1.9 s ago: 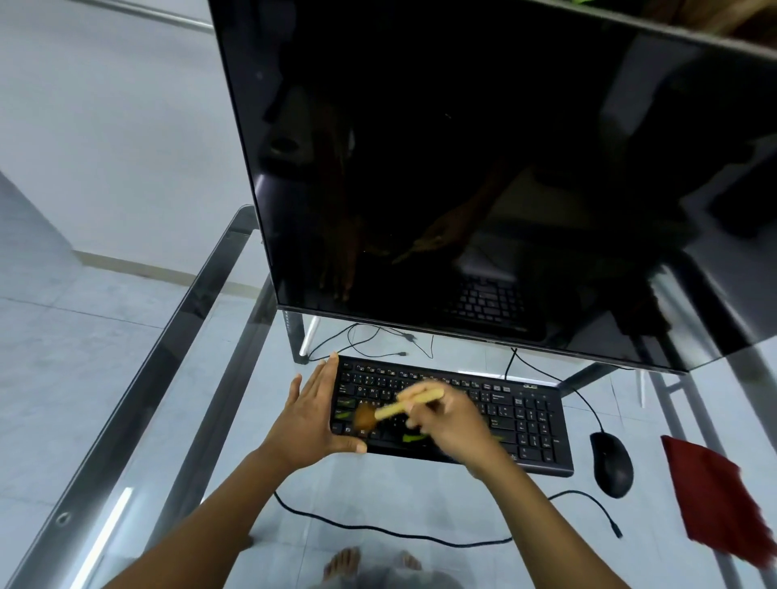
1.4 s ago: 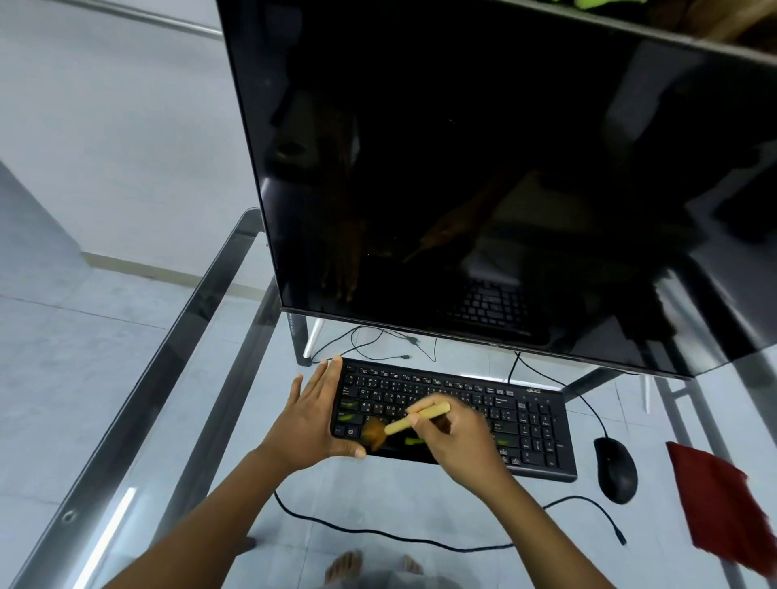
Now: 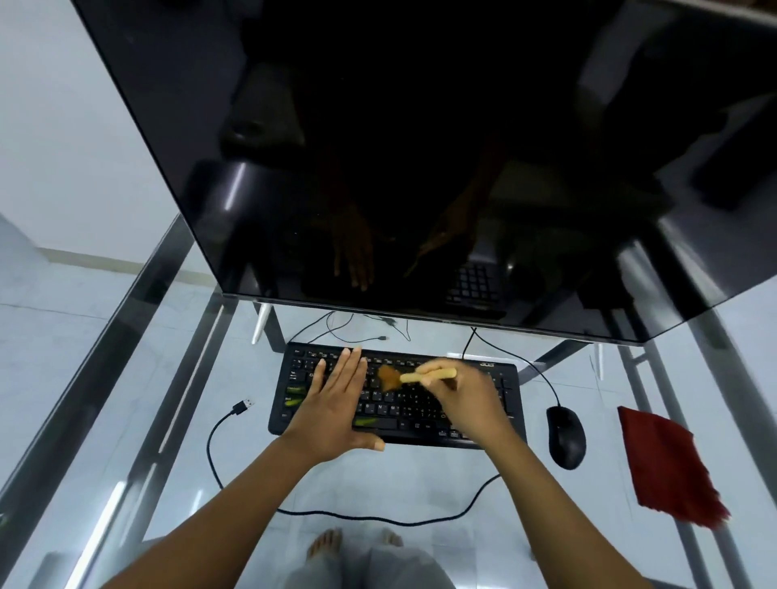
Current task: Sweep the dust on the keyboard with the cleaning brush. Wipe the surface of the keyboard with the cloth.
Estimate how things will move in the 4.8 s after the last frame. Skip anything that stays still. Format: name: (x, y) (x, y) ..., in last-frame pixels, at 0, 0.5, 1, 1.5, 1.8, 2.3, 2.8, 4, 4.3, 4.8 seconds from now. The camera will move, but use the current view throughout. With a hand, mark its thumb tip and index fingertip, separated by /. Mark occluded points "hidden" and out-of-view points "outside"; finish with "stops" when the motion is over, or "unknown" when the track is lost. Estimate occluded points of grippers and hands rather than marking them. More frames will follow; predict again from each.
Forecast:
yellow-handled cleaning brush: (418, 376) (431, 410) (460, 407) (461, 377) (519, 374) (541, 388) (546, 424) (607, 457) stops
dark red cloth: (669, 465) (669, 465) (669, 465) (669, 465) (669, 465) (669, 465) (669, 465) (667, 457) (650, 437) (473, 410)
left hand: (388, 444)/(362, 353) (399, 443)/(364, 356) (419, 438)/(381, 362) (444, 430)/(411, 351) (464, 437)/(438, 352) (472, 447)/(450, 356) (479, 450)/(455, 358) (578, 429)/(568, 372) (519, 416)/(499, 357) (448, 441)/(418, 348)
right hand: (425, 376)/(418, 373) (439, 406)/(432, 400) (471, 387)/(464, 390) (469, 368)/(465, 371) (526, 370)/(523, 373) (547, 387)/(540, 388) (555, 415)/(553, 419) (645, 440)/(655, 426) (655, 420)/(651, 410) (451, 417)/(446, 391)

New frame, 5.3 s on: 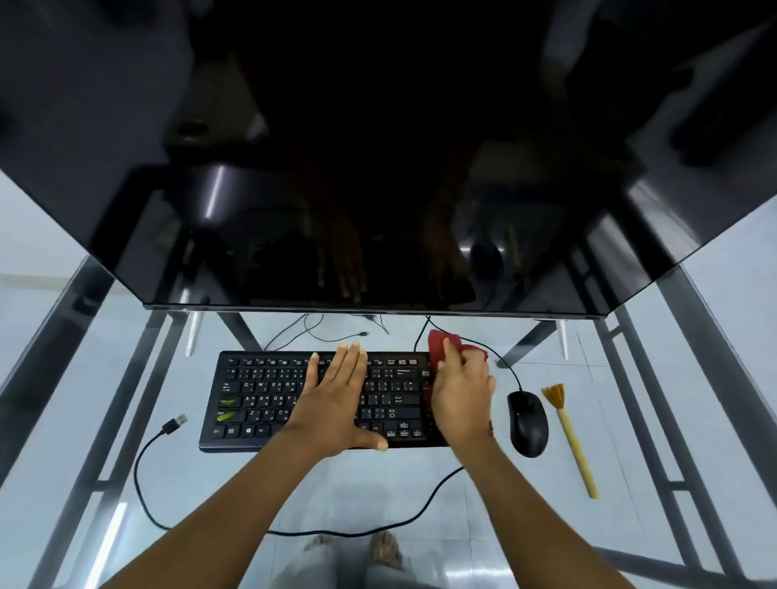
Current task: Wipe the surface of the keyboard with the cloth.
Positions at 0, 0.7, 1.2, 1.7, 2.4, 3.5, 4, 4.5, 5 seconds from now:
dark red cloth: (449, 364) (424, 378) (443, 379) (425, 442) (454, 432) (451, 381) (398, 402) (446, 404) (458, 429)
right hand: (442, 370)/(445, 343) (398, 392)/(398, 361) (441, 392)/(438, 357) (407, 467)/(393, 438) (429, 430)/(429, 409) (449, 363)/(446, 349) (394, 385)/(381, 365) (420, 405)/(415, 382) (440, 426)/(424, 412)

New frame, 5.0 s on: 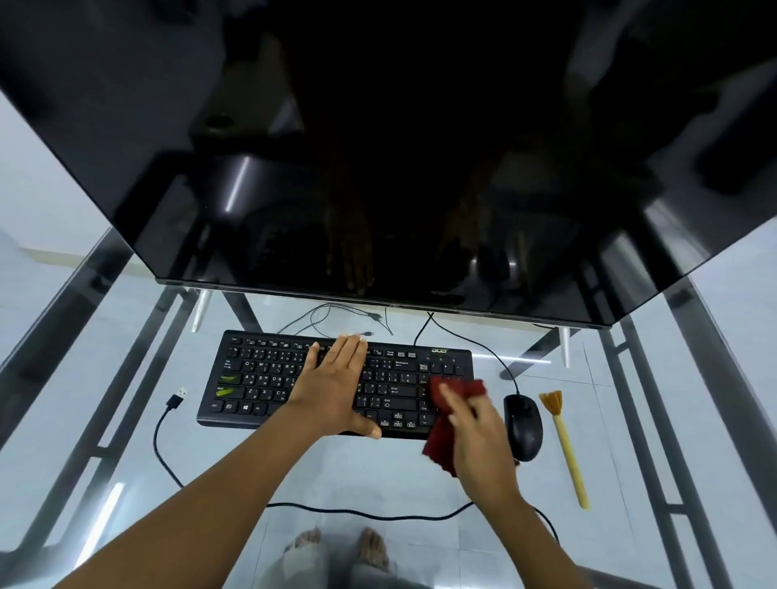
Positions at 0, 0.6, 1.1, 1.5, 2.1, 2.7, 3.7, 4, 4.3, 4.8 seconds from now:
dark red cloth: (449, 421) (443, 437) (407, 413) (449, 414) (468, 403) (442, 369) (396, 387) (366, 394) (369, 401) (294, 420)
left hand: (382, 430)/(363, 334) (383, 431)/(363, 334) (382, 430)/(363, 335) (382, 431)/(363, 334) (382, 432)/(362, 335) (382, 433)/(361, 335) (313, 436)/(289, 334) (310, 433)/(287, 331) (259, 418)/(247, 315) (233, 424)/(223, 321)
right hand: (433, 419)/(418, 405) (441, 435)/(422, 422) (398, 410)/(391, 393) (451, 410)/(438, 392) (470, 378)/(461, 367) (424, 364)/(429, 358) (395, 392)/(386, 359) (368, 402)/(353, 374) (375, 405)/(362, 379) (287, 430)/(281, 394)

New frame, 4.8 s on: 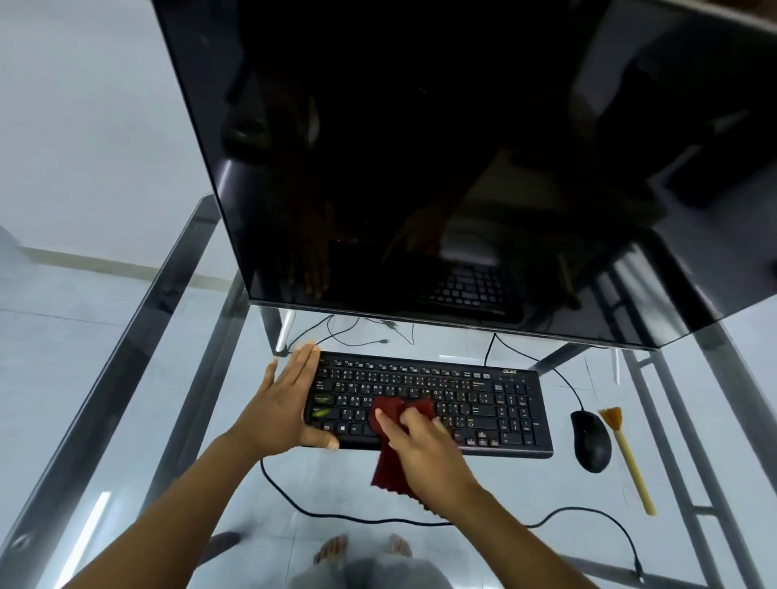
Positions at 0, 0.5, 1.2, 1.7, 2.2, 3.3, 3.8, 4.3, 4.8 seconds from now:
dark red cloth: (395, 440) (433, 399) (379, 386) (346, 409) (323, 399) (377, 372) (452, 407) (350, 433) (391, 449)
left hand: (345, 446)/(318, 342) (342, 444)/(315, 346) (343, 442)/(314, 347) (340, 444)/(313, 352) (339, 443)/(307, 350) (342, 445)/(310, 350) (342, 443)/(309, 348) (309, 413)/(316, 358) (310, 387)/(311, 350)
right hand: (389, 450)/(379, 415) (418, 375)/(420, 369) (379, 386)/(376, 350) (339, 396)/(322, 376) (322, 443)/(295, 422) (380, 375)/(371, 350) (463, 390)/(463, 358) (355, 434)/(330, 410) (396, 479)/(363, 448)

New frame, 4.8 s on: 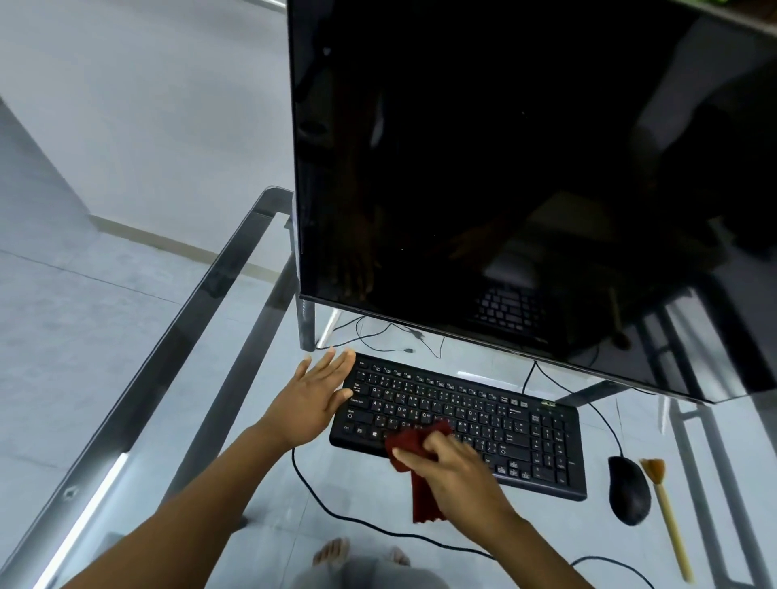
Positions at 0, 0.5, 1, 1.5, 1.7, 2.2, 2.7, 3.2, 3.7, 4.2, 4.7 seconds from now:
dark red cloth: (420, 464) (464, 470) (409, 406) (381, 403) (374, 388) (398, 427) (416, 426) (384, 443) (408, 388) (416, 417) (508, 419)
left hand: (350, 388)/(352, 351) (346, 386)/(350, 352) (347, 386)/(351, 351) (345, 387)/(351, 352) (345, 387)/(351, 352) (346, 386)/(350, 351) (346, 386)/(352, 351) (346, 386)/(352, 350) (346, 387)/(351, 351) (379, 386)/(375, 351) (444, 416)/(437, 380)
right hand: (422, 494)/(393, 458) (464, 482)/(440, 449) (411, 399)/(402, 371) (383, 409)/(363, 381) (369, 389)/(361, 358) (384, 433)/(379, 418) (416, 425)/(405, 390) (370, 449)/(363, 423) (412, 374)/(406, 351) (410, 413)/(402, 386) (516, 399)/(517, 378)

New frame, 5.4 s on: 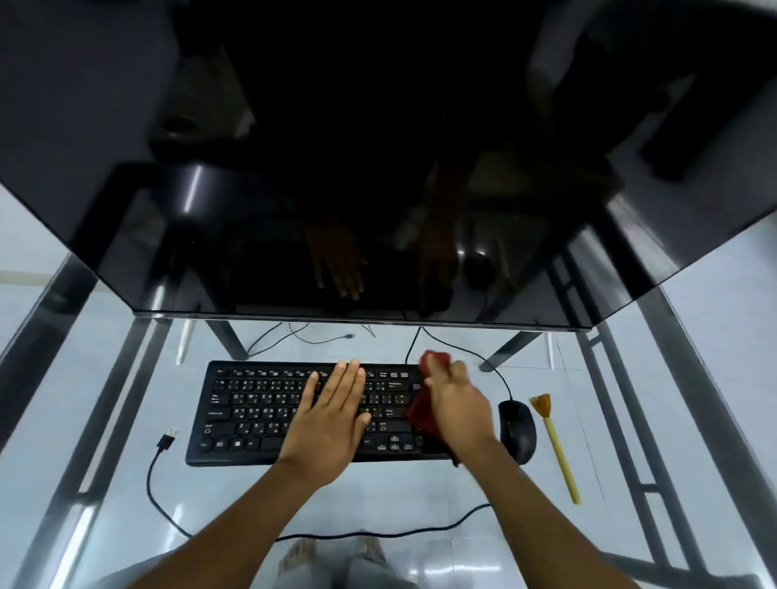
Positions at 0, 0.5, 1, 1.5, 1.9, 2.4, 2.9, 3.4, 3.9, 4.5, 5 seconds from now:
dark red cloth: (427, 393) (429, 405) (423, 454) (450, 449) (427, 421) (434, 389) (386, 426) (433, 425) (404, 456) (440, 431) (409, 412)
right hand: (432, 381)/(432, 354) (426, 411)/(426, 367) (412, 471)/(399, 423) (446, 475)/(439, 418) (422, 427)/(417, 379) (447, 375)/(444, 350) (385, 438)/(375, 384) (428, 442)/(432, 381) (398, 504)/(381, 443) (435, 439)/(439, 387) (406, 411)/(395, 379)

